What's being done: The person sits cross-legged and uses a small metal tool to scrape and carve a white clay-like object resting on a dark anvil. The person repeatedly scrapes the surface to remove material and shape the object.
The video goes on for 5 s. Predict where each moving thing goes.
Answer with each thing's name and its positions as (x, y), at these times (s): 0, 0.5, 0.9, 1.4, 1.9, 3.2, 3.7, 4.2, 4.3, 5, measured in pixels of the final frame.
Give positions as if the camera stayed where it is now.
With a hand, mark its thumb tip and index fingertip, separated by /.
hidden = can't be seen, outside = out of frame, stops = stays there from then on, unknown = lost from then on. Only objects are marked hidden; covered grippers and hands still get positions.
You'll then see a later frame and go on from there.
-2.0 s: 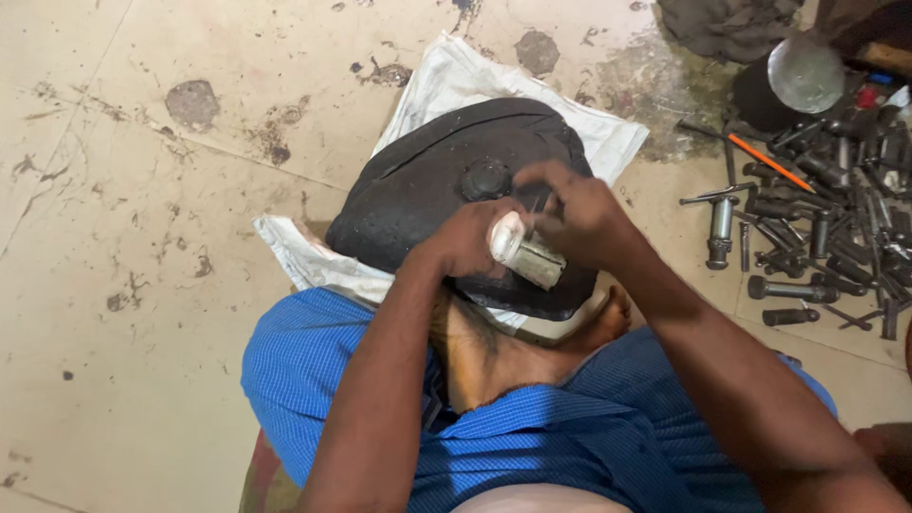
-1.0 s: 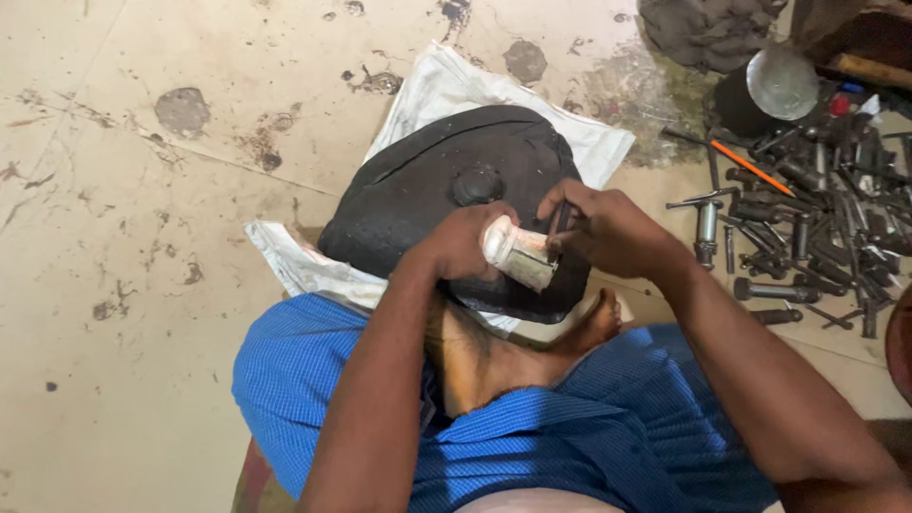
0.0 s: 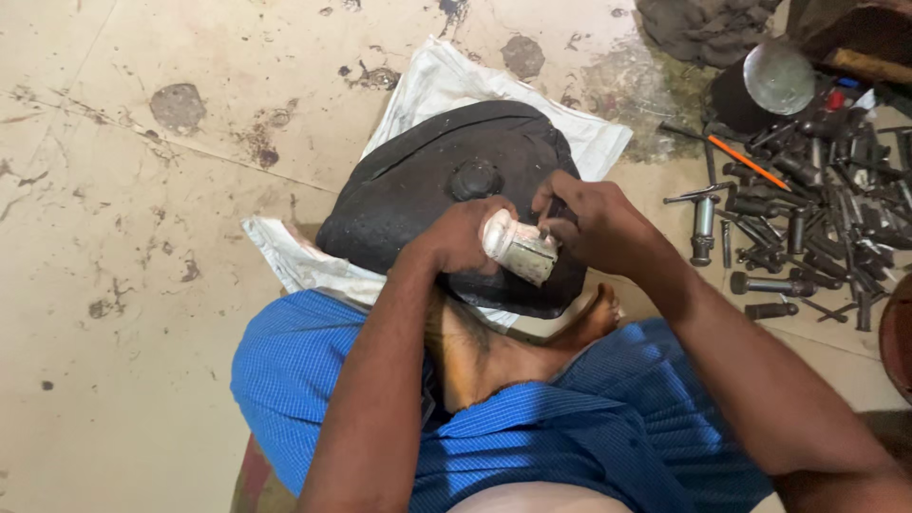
white cylindrical clay-like workpiece: (519, 248) (517, 239) (537, 219) (525, 231) (524, 238) (531, 240) (547, 243) (547, 248) (550, 251) (525, 239)
small dark metal chisel: (550, 218) (574, 213) (617, 228) (615, 212) (573, 204) (617, 274) (604, 249) (631, 253) (625, 256) (578, 240)
left hand: (494, 269)/(513, 218) (495, 269)/(519, 189) (531, 208)/(522, 176) (519, 188)/(510, 191) (516, 186)/(506, 186) (514, 191)/(497, 199) (562, 272)/(535, 208) (566, 288)/(526, 212) (571, 292)/(533, 212) (498, 239)/(534, 205)
right hand: (539, 232)/(543, 210) (566, 223)/(565, 198) (608, 228)/(623, 203) (591, 212)/(613, 189) (561, 207)/(565, 176) (617, 268)/(624, 244) (593, 250)/(615, 229) (621, 245)/(637, 214) (617, 255)/(636, 223) (576, 238)/(581, 199)

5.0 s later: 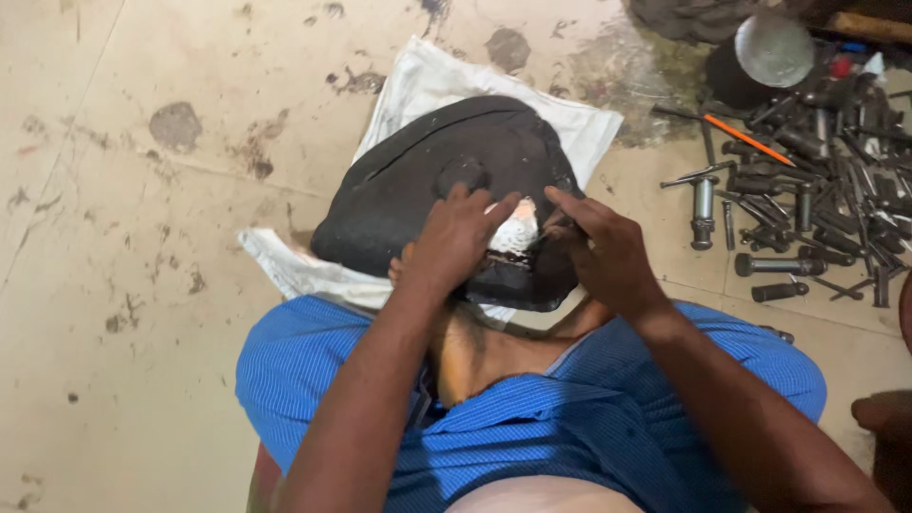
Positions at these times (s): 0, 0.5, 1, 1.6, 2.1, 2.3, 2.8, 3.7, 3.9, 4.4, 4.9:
small dark metal chisel: (556, 228) (540, 254) (562, 251) hidden hidden hidden hidden (555, 248) (561, 243) (577, 230) (607, 234)
left hand: (483, 233)/(516, 197) (483, 229)/(518, 194) (483, 218)/(523, 187) (488, 246)/(519, 209) (476, 226)/(513, 196) (488, 246)/(518, 204) (488, 258)/(512, 210) (487, 251)/(515, 199) (489, 239)/(520, 204) (497, 263)/(520, 206) (494, 245)/(522, 193)
right hand: (554, 227)/(555, 187) (551, 235)/(553, 220) (573, 233)/(566, 225) (566, 247)/(570, 210) (550, 249)/(548, 235) (549, 259)/(543, 237) (547, 265)/(546, 245) (548, 220)/(535, 208) (557, 213)/(550, 203) (565, 221)/(562, 196) (558, 238)/(546, 207)

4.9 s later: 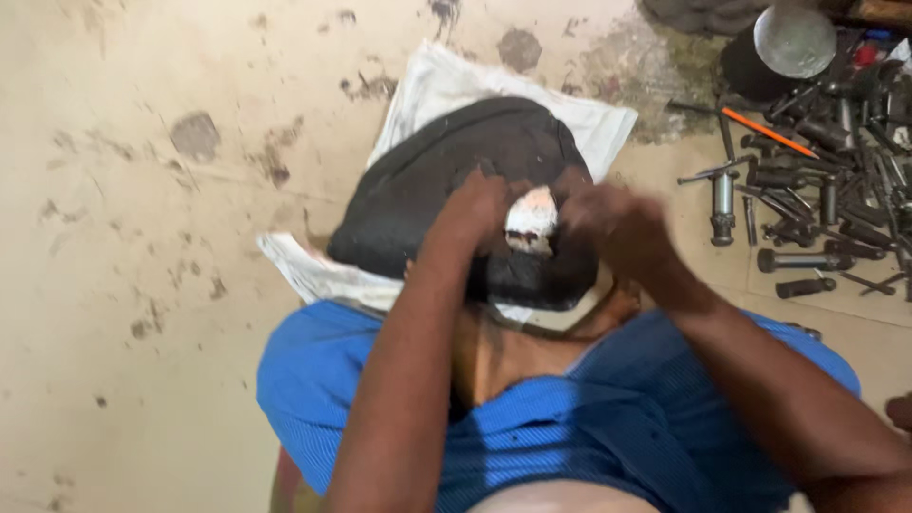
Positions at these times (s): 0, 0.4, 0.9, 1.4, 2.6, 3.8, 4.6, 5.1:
white cylindrical clay-like workpiece: (530, 221) (531, 210) (506, 212) (489, 208) (542, 220) (533, 209) (533, 201) (522, 220)
small dark metal chisel: (622, 214) (643, 217) (627, 251) hidden (653, 265) (653, 265) (653, 265) (618, 270)
small hammer with dark handle: (807, 332) (807, 332) (807, 332) (807, 332) (743, 302) (612, 261) (616, 246) (751, 244)
left hand: (511, 229)/(539, 176) (512, 251)/(527, 176) (509, 255)/(481, 183) (551, 422)/(571, 373) (588, 253)/(580, 177) (565, 247)/(549, 171) (562, 245)/(547, 170) (535, 254)/(520, 192)
right hand: (575, 220)/(562, 188) (638, 206)/(650, 182) (610, 248)/(616, 233) (580, 263)/(588, 250) (752, 322)/(735, 308) (600, 282)/(612, 248) (619, 277)/(621, 245) (638, 239)/(647, 237)

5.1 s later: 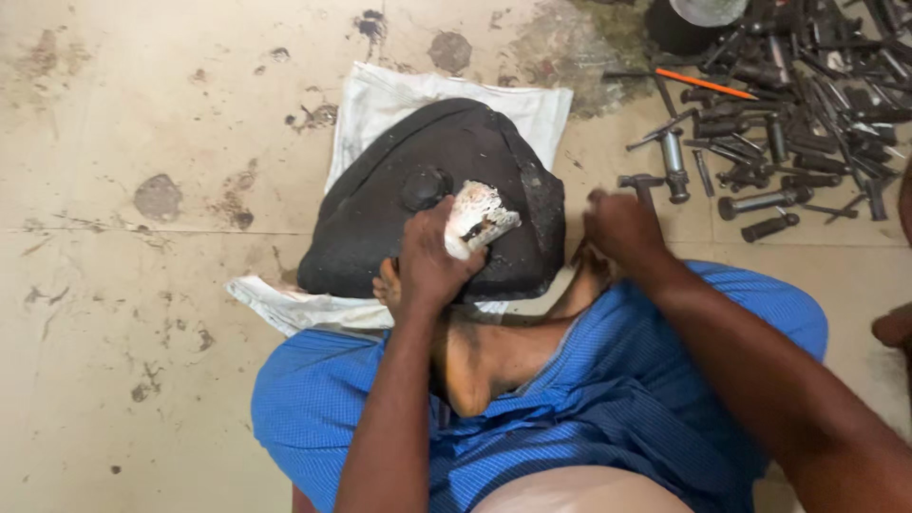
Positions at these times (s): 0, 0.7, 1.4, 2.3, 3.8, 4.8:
white cylindrical clay-like workpiece: (477, 219) (495, 215) (484, 213) stops
small dark metal chisel: (580, 248) (573, 197) (543, 193) (518, 198) (537, 203) (529, 193)
left hand: (480, 249)/(448, 195) (502, 243)/(473, 202) (509, 242)/(469, 193) (510, 236)/(472, 192) (515, 234)/(478, 211) (509, 230)/(480, 197)
right hand: (590, 214)/(598, 210) (591, 195)/(587, 171) (544, 192)/(565, 152) (521, 186)/(533, 144) (540, 201)/(558, 175) (528, 183)/(539, 148)

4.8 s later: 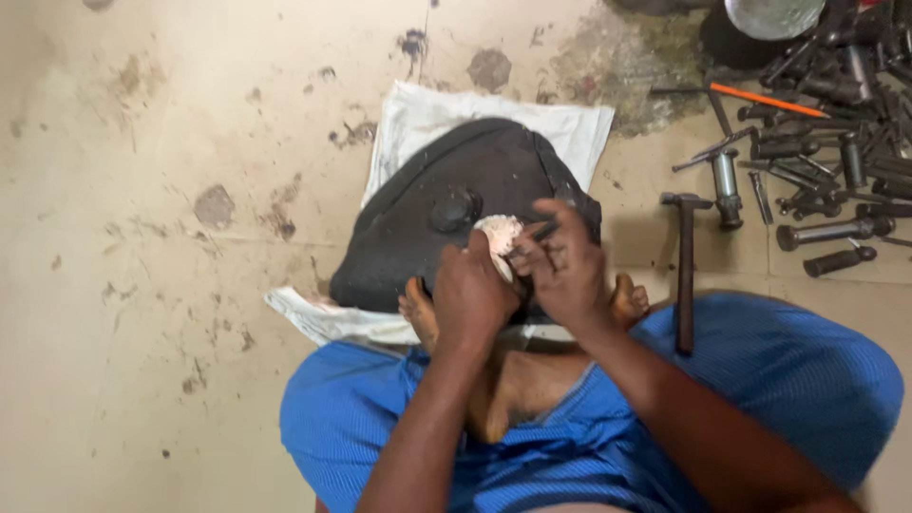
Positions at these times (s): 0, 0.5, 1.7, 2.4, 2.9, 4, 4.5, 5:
white cylindrical clay-like workpiece: (497, 242) (495, 237) (494, 242) (500, 241) (500, 245) (506, 241) (498, 248) (482, 254)
small dark metal chisel: (530, 235) (527, 224) (526, 238) (552, 212) (536, 228) (563, 219) (514, 248) (479, 244)
left hand: (510, 270)/(480, 236) (516, 281)/(481, 247) (510, 265)/(483, 236) (513, 281)/(483, 250) (514, 281)/(483, 247) (511, 281)/(478, 228) (506, 291)/(480, 227) (481, 286)/(454, 201)
right hand: (528, 225)/(541, 189) (533, 219)/(543, 182) (525, 222)/(541, 184) (540, 226)/(561, 195) (532, 218)/(543, 184) (561, 217)/(579, 186) (509, 249)/(510, 207) (484, 245)/(474, 217)

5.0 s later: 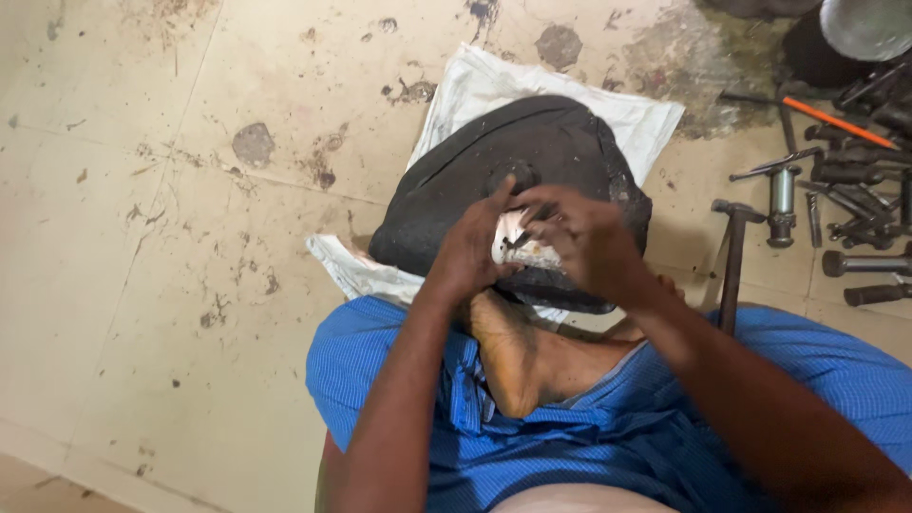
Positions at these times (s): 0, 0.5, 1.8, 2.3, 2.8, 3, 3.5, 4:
small dark metal chisel: (530, 228) (518, 231) (547, 239) (554, 238) (537, 235) (539, 227) (522, 232) (530, 204)
left hand: (517, 271)/(505, 181) (519, 269)/(505, 179) (518, 261)/(511, 199) (516, 257)/(514, 194) (516, 263)/(510, 199) (518, 262)/(511, 197) stops
right hand: (535, 230)/(529, 200) (527, 232)/(516, 216) (537, 235)/(545, 204) (551, 218)/(558, 194) (527, 236)/(527, 205) (529, 227)/(530, 200) (522, 230)/(518, 198) (534, 207)/(534, 179)

